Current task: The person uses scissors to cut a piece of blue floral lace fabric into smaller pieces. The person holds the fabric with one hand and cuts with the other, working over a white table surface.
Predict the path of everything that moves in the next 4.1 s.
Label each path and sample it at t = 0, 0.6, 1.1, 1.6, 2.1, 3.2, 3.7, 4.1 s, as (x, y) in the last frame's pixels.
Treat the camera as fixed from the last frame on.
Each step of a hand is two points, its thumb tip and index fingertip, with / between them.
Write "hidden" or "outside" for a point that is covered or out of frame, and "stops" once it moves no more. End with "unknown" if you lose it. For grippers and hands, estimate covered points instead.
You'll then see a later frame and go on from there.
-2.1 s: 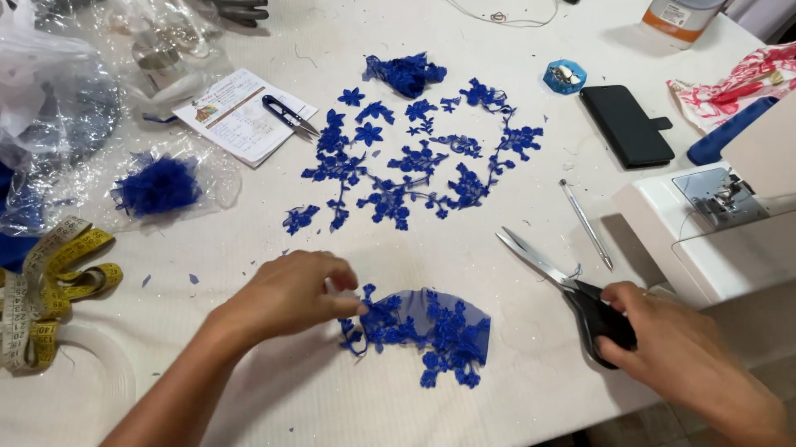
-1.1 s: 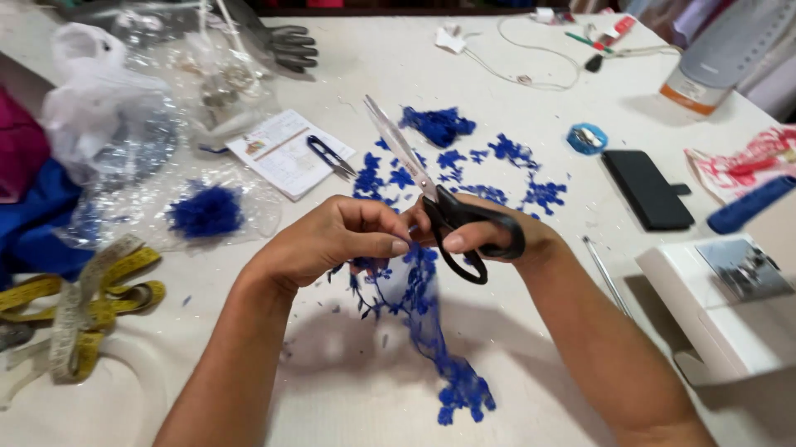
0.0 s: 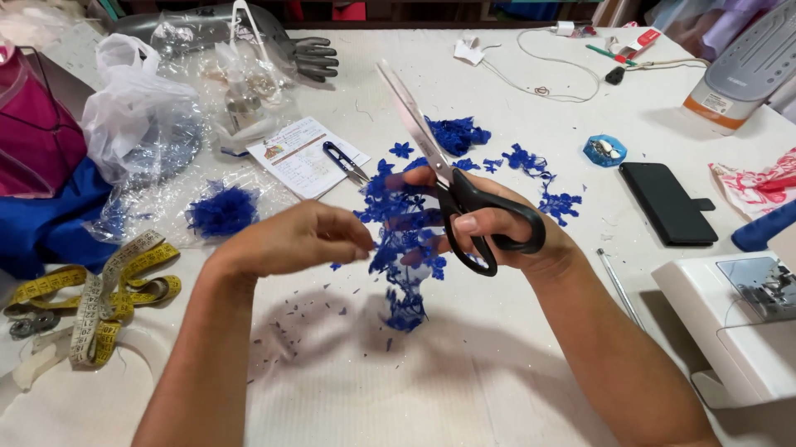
black-handled scissors: (449, 181) (483, 153) (504, 140) (527, 126) (527, 128) (380, 225) (412, 256) (399, 271)
blue floral lace on mesh: (405, 242) (418, 213) (433, 198) (450, 187) (447, 176) (354, 312) (351, 325) (348, 324)
left hand: (362, 257)/(372, 252) (417, 313)/(430, 278) (416, 299)/(415, 279) (425, 299)/(417, 277) (442, 259)/(434, 260) (385, 327)/(398, 324) (356, 303)/(359, 311) (355, 303)/(357, 305)
right hand: (455, 234)/(391, 178) (491, 205)/(436, 143) (511, 187)/(455, 132) (527, 165)/(481, 103) (523, 179)/(475, 106) (389, 276)/(350, 228) (408, 313)/(396, 275) (394, 324)/(388, 287)

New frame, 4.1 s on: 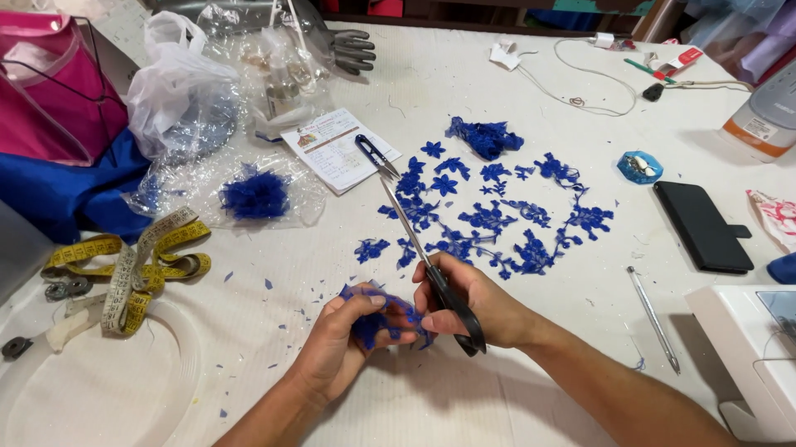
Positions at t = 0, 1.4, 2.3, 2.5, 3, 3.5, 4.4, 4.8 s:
black-handled scissors: (430, 269) (425, 272) (485, 342) stops
blue floral lace on mesh: (377, 318) (379, 314) (363, 297) (362, 298) (362, 300) (361, 298) (361, 296) (356, 294)
left hand: (384, 298)/(385, 300) (423, 337)/(421, 339) (382, 294)/(391, 303) (385, 294)/(391, 304) (385, 297)/(390, 307) (383, 293)/(388, 302) (378, 288)/(381, 294) (388, 301)/(376, 296)
right hand: (423, 322)/(417, 285) (414, 324)/(408, 280) (519, 394)/(478, 373) (520, 393)/(477, 374) (523, 393)/(480, 376) (514, 395)/(479, 375) stops

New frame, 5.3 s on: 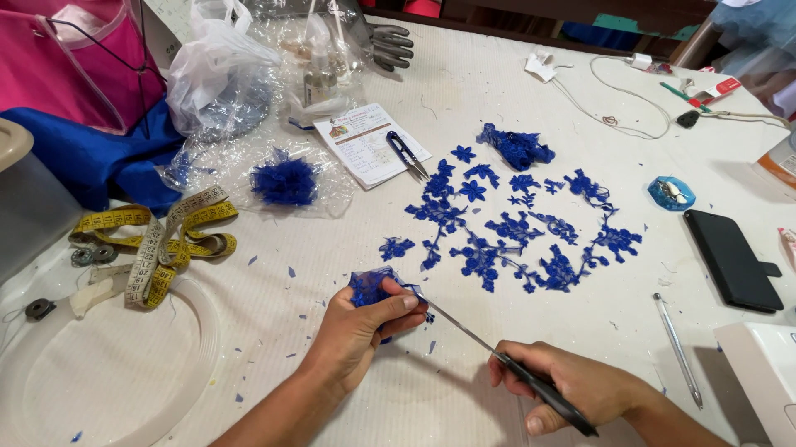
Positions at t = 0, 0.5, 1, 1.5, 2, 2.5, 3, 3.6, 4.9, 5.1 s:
blue floral lace on mesh: (376, 289) (373, 290) (374, 289) (372, 290) (373, 293) (374, 293) (398, 293) (390, 307) (381, 310) (381, 310)
left hand: (415, 299)/(399, 292) (416, 299)/(398, 294) (417, 301)/(401, 296) (416, 299)/(398, 295) (417, 300)/(398, 297) (416, 299)/(400, 297) (420, 311)/(434, 283) (397, 278)/(415, 301) (349, 271)/(316, 308) (442, 368)/(462, 397)
right hand: (527, 414)/(489, 388) (520, 417)/(488, 388) (527, 418)/(488, 391) (518, 420)/(489, 391) (507, 423)/(479, 392) (501, 424)/(482, 393) (503, 425)/(482, 393) (505, 424)/(486, 392) (525, 414)/(494, 377) (530, 421)/(493, 384)

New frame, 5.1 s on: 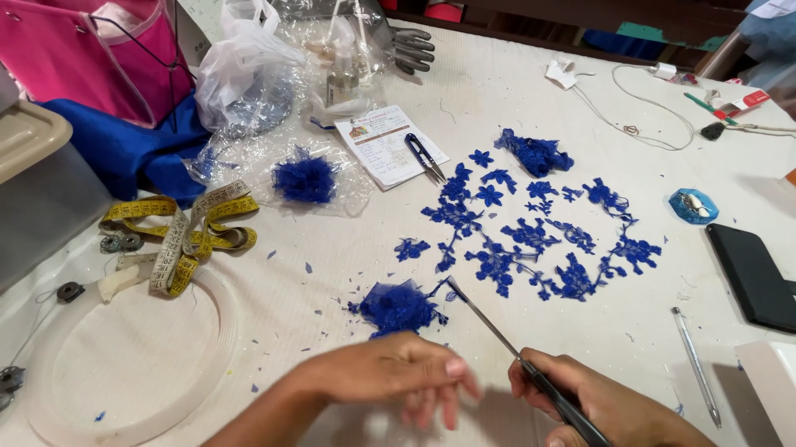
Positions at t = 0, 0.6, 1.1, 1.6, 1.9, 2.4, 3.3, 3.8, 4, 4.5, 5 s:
black-handled scissors: (524, 364) (512, 372) (511, 370) (511, 368) (508, 367) (508, 367) (505, 366) (548, 359) (534, 384) (523, 396) (521, 399)
blue floral lace on mesh: (397, 308) (404, 295) (405, 297) (406, 297) (406, 297) (406, 297) (406, 297) (406, 298) (415, 309) (411, 314) (410, 315)
left hand: (459, 369)/(476, 400) (417, 294)/(425, 256) (421, 295)/(421, 253) (427, 298)/(423, 261) (428, 299)/(425, 262) (428, 298)/(424, 263) (430, 299)/(423, 269) (415, 313)/(428, 279) (413, 340)/(442, 305) (418, 362)/(444, 329) (422, 371)/(442, 333)
right hand: (545, 427)/(506, 389) (522, 429)/(495, 393) (519, 434)/(495, 387) (530, 428)/(496, 388) (527, 427)/(497, 394) (523, 432)/(496, 394) (512, 436)/(494, 395) (589, 417)/(528, 380) (586, 435)/(524, 415) outside/(525, 435) outside/(528, 438)

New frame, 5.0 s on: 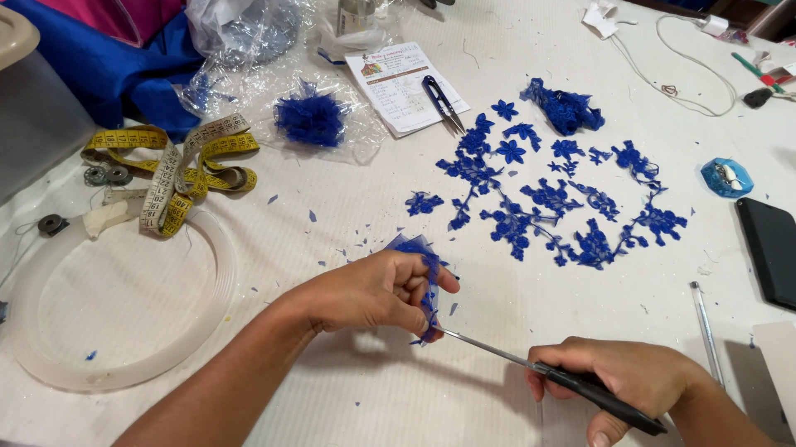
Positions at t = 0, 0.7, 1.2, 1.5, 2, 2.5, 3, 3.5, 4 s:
black-handled scissors: (535, 366) (542, 372) (550, 380) (555, 363) (541, 371) (548, 349) (542, 344) (538, 339) (536, 340)
left hand: (433, 331)/(455, 293) (430, 331)/(452, 297) (433, 329)/(457, 296) (426, 337)/(464, 299) (427, 345)/(460, 323) (448, 328)/(452, 291) (447, 283)/(449, 293) (445, 269)/(446, 281) (446, 270)/(448, 282)
right hand: (594, 428)/(535, 403) (581, 440)/(533, 402) outside/(540, 405) (620, 426)/(545, 397) (598, 431)/(542, 404) (600, 414)/(539, 383) (597, 414)/(532, 378) (582, 410)/(522, 368) (580, 411)/(524, 370)

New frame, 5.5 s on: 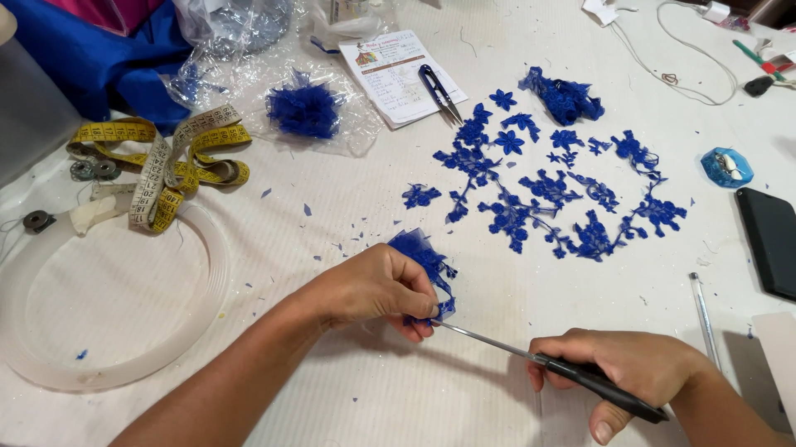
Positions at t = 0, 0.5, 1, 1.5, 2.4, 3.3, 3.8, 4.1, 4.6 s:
black-handled scissors: (537, 359) (536, 361) (534, 363) (536, 364) (551, 337) (542, 261) (536, 263) (535, 260) (529, 258)
left hand: (438, 310)/(434, 313) (433, 315)/(433, 317) (436, 315)/(434, 318) (435, 315)/(436, 320) (444, 258)/(444, 261) (468, 294)/(469, 295) (468, 283)/(468, 283) stops
right hand: (597, 423)/(530, 392) (593, 422)/(534, 395) (595, 424)/(536, 397) (596, 424)/(538, 399) (613, 412)/(536, 367) (525, 319)/(498, 269) (483, 308)/(503, 280) (485, 300)/(504, 277) (476, 306)/(502, 278)

